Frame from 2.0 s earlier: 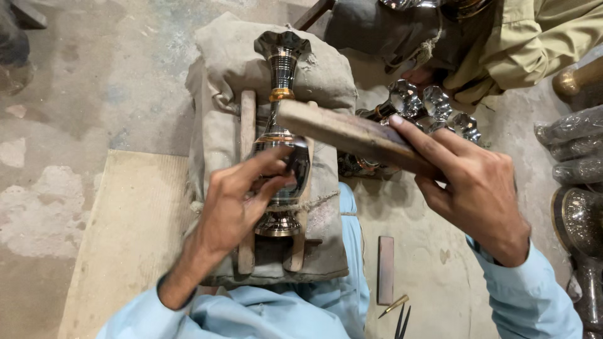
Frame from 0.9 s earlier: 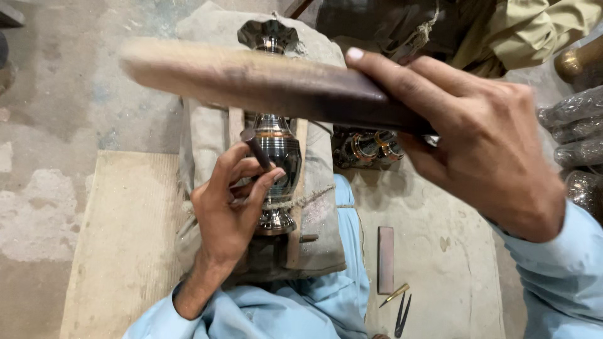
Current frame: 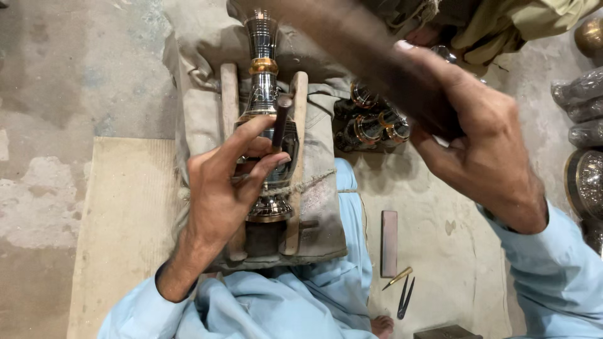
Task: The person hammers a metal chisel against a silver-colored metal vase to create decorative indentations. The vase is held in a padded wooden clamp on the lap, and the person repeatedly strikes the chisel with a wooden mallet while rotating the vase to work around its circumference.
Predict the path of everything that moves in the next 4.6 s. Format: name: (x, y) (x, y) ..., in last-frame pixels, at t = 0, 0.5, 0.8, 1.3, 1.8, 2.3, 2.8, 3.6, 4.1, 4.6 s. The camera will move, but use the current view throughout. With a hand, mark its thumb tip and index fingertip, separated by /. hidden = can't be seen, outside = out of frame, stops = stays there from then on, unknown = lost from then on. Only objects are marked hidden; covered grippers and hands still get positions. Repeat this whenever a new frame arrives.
flat wooden mallet stick: (372, 52) (381, 71) (362, 116) (378, 147) (325, 109) (244, 49) (234, 49) (316, 84) (372, 124) (401, 149)
dark metal chisel: (280, 126) (292, 130) (308, 138) (315, 157) (227, 133) (228, 133) (228, 134) (255, 136) (309, 156) (312, 162)
left hand: (282, 155)/(268, 113) (283, 164)/(282, 122) (292, 166)/(301, 131) (284, 167)/(316, 147) (252, 158)/(213, 121) (255, 154)/(220, 124) (257, 155)/(219, 126) (264, 161)/(242, 126) (284, 177)/(311, 149) (277, 177)/(311, 148)
right hand: (413, 117)/(408, 40) (412, 138)/(412, 73) (412, 159)/(403, 105) (398, 169)/(403, 136) (389, 129)/(365, 94) (375, 56)/(343, 15) (355, 70)/(307, 21) (413, 91)/(357, 35) (418, 143)/(404, 111) (423, 148)/(429, 119)

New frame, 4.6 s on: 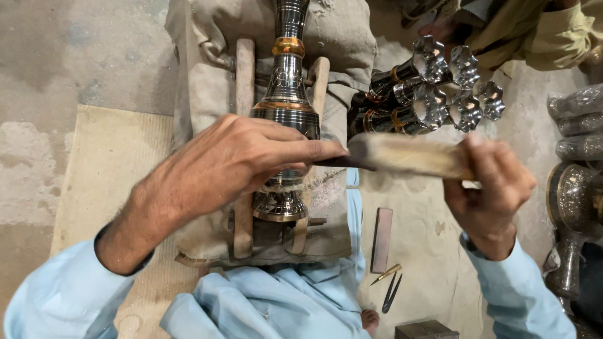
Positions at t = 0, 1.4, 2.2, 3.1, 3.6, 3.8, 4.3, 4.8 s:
flat wooden mallet stick: (424, 158) (294, 31) (371, 72) (405, 149) (458, 111) (438, 92) (396, 23) (379, 14)
dark metal chisel: (336, 162) (253, 130) (259, 127) (346, 155) (342, 137) (336, 125) (298, 108) (285, 108)
left hand: (294, 172)/(340, 147) (269, 152)/(242, 116) (276, 149)/(252, 115) (302, 160)/(353, 145) (303, 157)/(344, 126) (309, 151)/(333, 110) (290, 145)/(285, 102) (290, 143)/(278, 104)
right hand: (446, 159)/(463, 132) (440, 62)/outside (490, 81)/(420, 7) (428, 171)/(454, 137) (442, 153)/(472, 119) (451, 139)/(482, 88) (450, 98)/(441, 5) (437, 85)/outside

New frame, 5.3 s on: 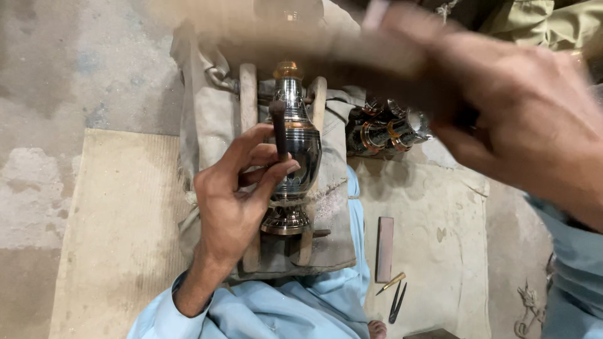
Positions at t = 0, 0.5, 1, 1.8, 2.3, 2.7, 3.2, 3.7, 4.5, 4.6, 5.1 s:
flat wooden mallet stick: (363, 58) (365, 79) (334, 84) (360, 80) (354, 47) (344, 85) (378, 78) (358, 149) (376, 128) (372, 129) (446, 37)
dark metal chisel: (280, 133) (252, 139) (260, 139) (287, 138) (295, 143) (303, 146) (306, 150) (324, 156) (291, 85) (292, 85) (296, 86)
left hand: (287, 167)/(272, 128) (282, 160)/(248, 130) (283, 162)/(252, 129) (292, 173)/(278, 129) (289, 170)/(289, 128) (290, 176)/(299, 131) (284, 178)/(302, 133) (295, 179)/(328, 142) (291, 126)/(286, 76) stops
right hand: (442, 106)/(381, 44) (420, 96)/(387, 46) (433, 76)/(369, 15) (436, 122)/(428, 46) (451, 151)/(437, 91) (414, 150)/(415, 104) (404, 157)/(410, 117) (388, 183)/(389, 140) (401, 169)/(404, 119) (399, 169)/(399, 120) (455, 107)/(468, 38)

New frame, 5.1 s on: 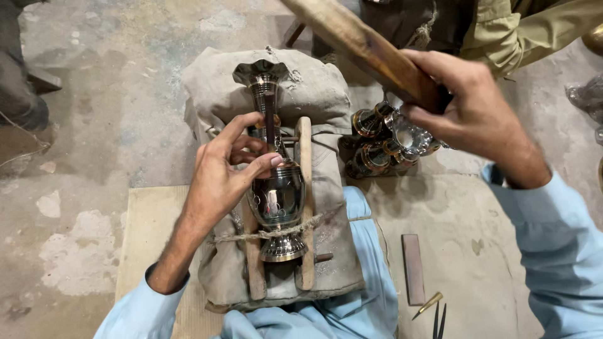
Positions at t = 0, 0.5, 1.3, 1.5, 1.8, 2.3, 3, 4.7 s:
flat wooden mallet stick: (377, 58) (358, 71) (365, 117) (366, 122) (384, 123) (423, 131) (415, 109) (234, 25)
dark metal chisel: (269, 125) (275, 130) (295, 139) (297, 139) (305, 144) (315, 157) (308, 151) (219, 146)
left hand: (275, 159)/(263, 118) (277, 162)/(270, 124) (290, 170)/(290, 130) (288, 172)/(291, 132) (288, 173)/(299, 135) (291, 182)/(311, 145) (288, 178)/(305, 142) (250, 164)/(221, 142)
right hand: (408, 110)/(392, 55) (399, 123)/(366, 66) (407, 158)/(390, 97) (408, 160)/(393, 105) (406, 162)/(404, 108) (408, 169)/(419, 136) (422, 166)/(422, 121) (296, 42)/(254, 16)

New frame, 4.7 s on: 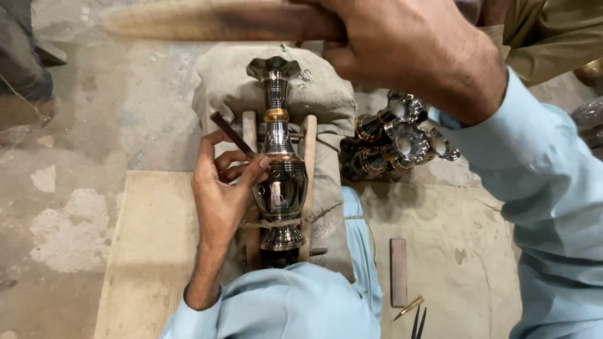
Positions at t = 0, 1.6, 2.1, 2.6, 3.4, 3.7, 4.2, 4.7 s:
flat wooden mallet stick: (269, 21) (319, 47) (305, 32) (336, 74) (338, 70) (359, 53) (373, 96) (384, 136)
dark metal chisel: (235, 137) (253, 129) (245, 130) (246, 130) (259, 131) (270, 133) (281, 133) (304, 145)
left hand: (264, 157)/(237, 133) (272, 160)/(250, 126) (272, 160)/(247, 131) (272, 155)/(241, 127) (277, 161)/(253, 129) (280, 161)/(265, 127) (284, 166)/(274, 126) (296, 176)/(301, 135)
right hand: (327, 43)/(289, 14) (362, 68)/(349, 41) (369, 67)/(338, 36) (385, 85)/(343, 48) (383, 76)/(347, 31) (393, 96)/(366, 38) (418, 120)/(396, 75) (399, 172)/(401, 122)

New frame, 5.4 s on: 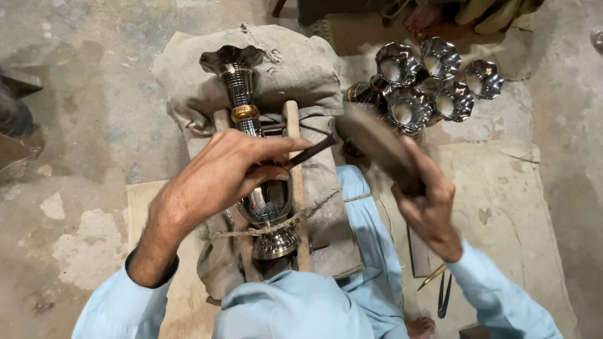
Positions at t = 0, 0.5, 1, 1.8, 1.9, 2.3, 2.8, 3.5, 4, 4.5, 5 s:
flat wooden mallet stick: (384, 151) (370, 158) (394, 66) (338, 68) (329, 35) (289, 54) (237, 68) (279, 70) (324, 82) (298, 44) (315, 45)
dark metal chisel: (311, 152) (251, 129) (270, 128) (252, 126) (246, 129) (235, 132) (211, 151) (217, 147) (232, 129) (234, 129) (239, 132)
left hand: (286, 175)/(310, 141) (259, 165)/(244, 120) (266, 167)/(264, 121) (261, 162)/(243, 121) (256, 161)/(239, 122) (249, 162)/(229, 125) (243, 168)/(210, 147) (244, 170)/(211, 146) (253, 159)/(227, 127) (252, 162)/(227, 129) (255, 165)/(236, 129)
right hand: (392, 182)/(415, 142) (393, 191)/(380, 148) (414, 131)/(405, 78) (391, 82)/(340, 29) (380, 79)/(328, 23) (341, 47)/(270, 9) (290, 51)/(211, 20) (341, 60)/(260, 16) (373, 85)/(331, 47) (374, 68)/(329, 16) (372, 87)/(323, 33)

